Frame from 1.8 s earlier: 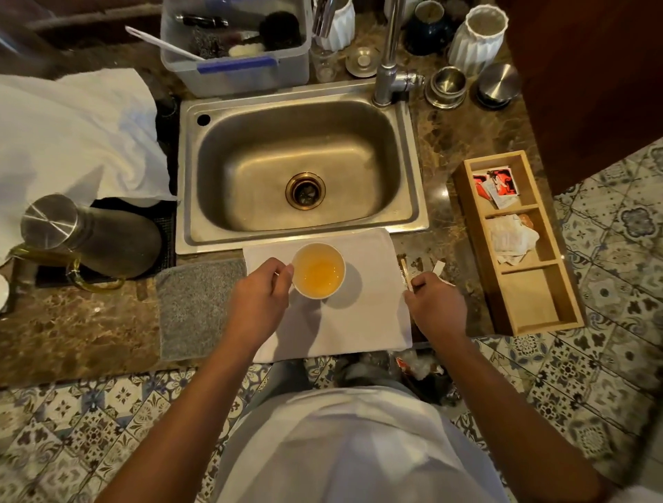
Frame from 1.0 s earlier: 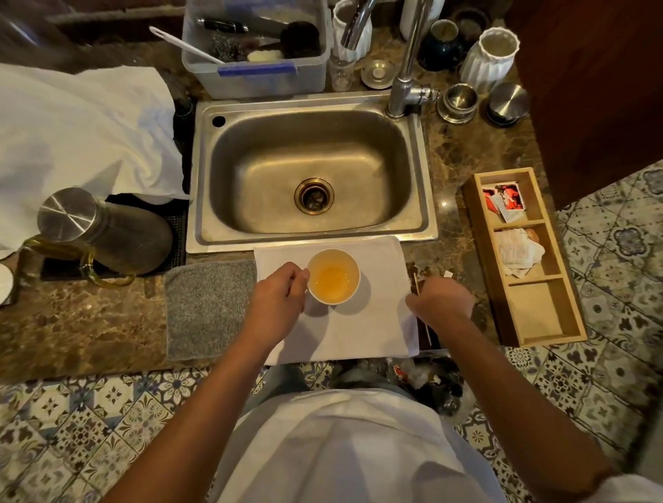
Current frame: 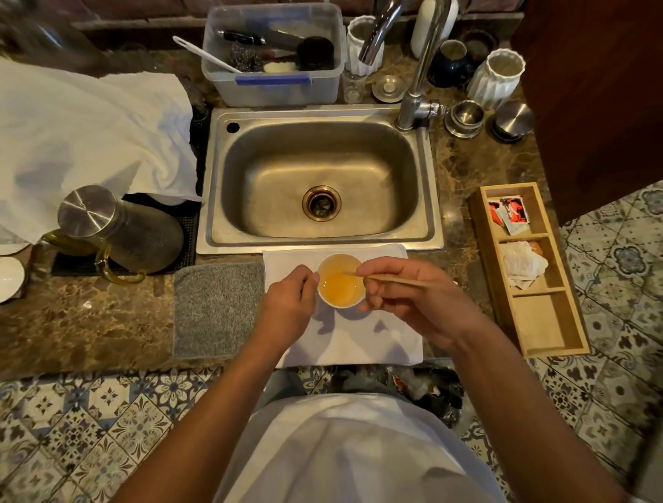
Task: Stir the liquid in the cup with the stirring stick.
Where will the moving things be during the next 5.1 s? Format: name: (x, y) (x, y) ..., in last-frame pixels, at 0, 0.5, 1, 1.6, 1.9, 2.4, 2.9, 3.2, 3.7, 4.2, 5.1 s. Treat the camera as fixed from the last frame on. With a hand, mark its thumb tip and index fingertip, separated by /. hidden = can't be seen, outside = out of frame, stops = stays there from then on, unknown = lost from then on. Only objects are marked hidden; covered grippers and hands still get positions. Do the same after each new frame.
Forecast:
wooden stirring stick: (394, 280) (408, 249) (384, 275) (379, 274) (384, 274) (360, 285) (344, 277) (346, 275) (357, 278) hidden hidden
right hand: (375, 291)/(357, 278) (397, 248)/(390, 250) (400, 250)/(378, 277) (383, 271)/(381, 271) (401, 263)/(402, 267) (375, 285)/(366, 282) (339, 272)/(347, 267) (340, 273)/(347, 265) (351, 271)/(357, 265) (331, 266)/(336, 259) (354, 278)/(358, 271)

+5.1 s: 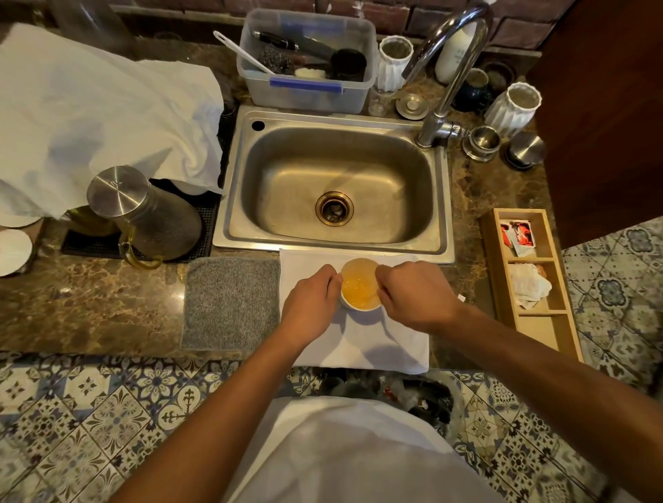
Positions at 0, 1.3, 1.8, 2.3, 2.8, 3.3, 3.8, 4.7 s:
right hand: (376, 283)/(379, 277) (377, 290)/(373, 275) (376, 279)/(374, 262) (366, 266)/(374, 262) (356, 267)/(362, 262) (356, 286)/(363, 286) (358, 289)/(363, 283) (366, 264)/(371, 263)

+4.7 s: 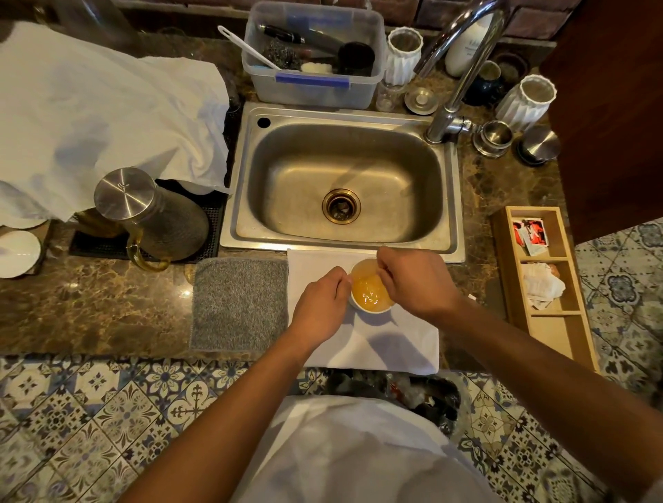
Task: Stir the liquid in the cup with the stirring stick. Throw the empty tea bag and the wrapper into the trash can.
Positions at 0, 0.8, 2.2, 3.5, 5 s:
wooden stirring stick: hidden hidden hidden (459, 302) (446, 332)
left hand: (347, 276)/(348, 290) (347, 275)/(348, 290) (347, 276)/(346, 292) (347, 277)/(345, 299) (401, 290)/(393, 294)
right hand: (376, 266)/(381, 264) (389, 280)/(395, 283) (388, 288)/(397, 287) (478, 333)/(467, 339) (479, 325)/(473, 334)

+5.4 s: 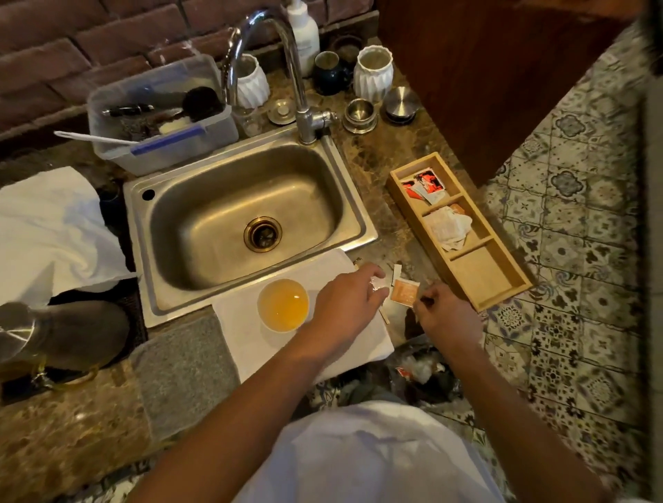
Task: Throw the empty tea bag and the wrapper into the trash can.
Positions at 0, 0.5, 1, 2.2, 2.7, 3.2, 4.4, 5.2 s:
orange tea bag packet: (405, 292) (405, 292) (405, 292) (412, 298) (418, 291) (442, 312) (530, 498) (453, 408)
torn white wrapper strip: (397, 273) (399, 267) (401, 270) (397, 272) (404, 264) (410, 288) (478, 432) (424, 372)
left hand: (389, 284)/(386, 272) (403, 267)/(400, 257) (403, 269)/(399, 262) (392, 279)/(382, 279) (406, 268)/(398, 287) (402, 291)/(405, 310) (475, 439)/(469, 446) (422, 377)/(415, 379)
right hand: (417, 300)/(428, 295) (415, 297)/(430, 278) (414, 294)/(418, 283) (422, 302)/(423, 305) (425, 301)/(421, 309) (449, 323)/(441, 334) outside (452, 415)/(444, 423)

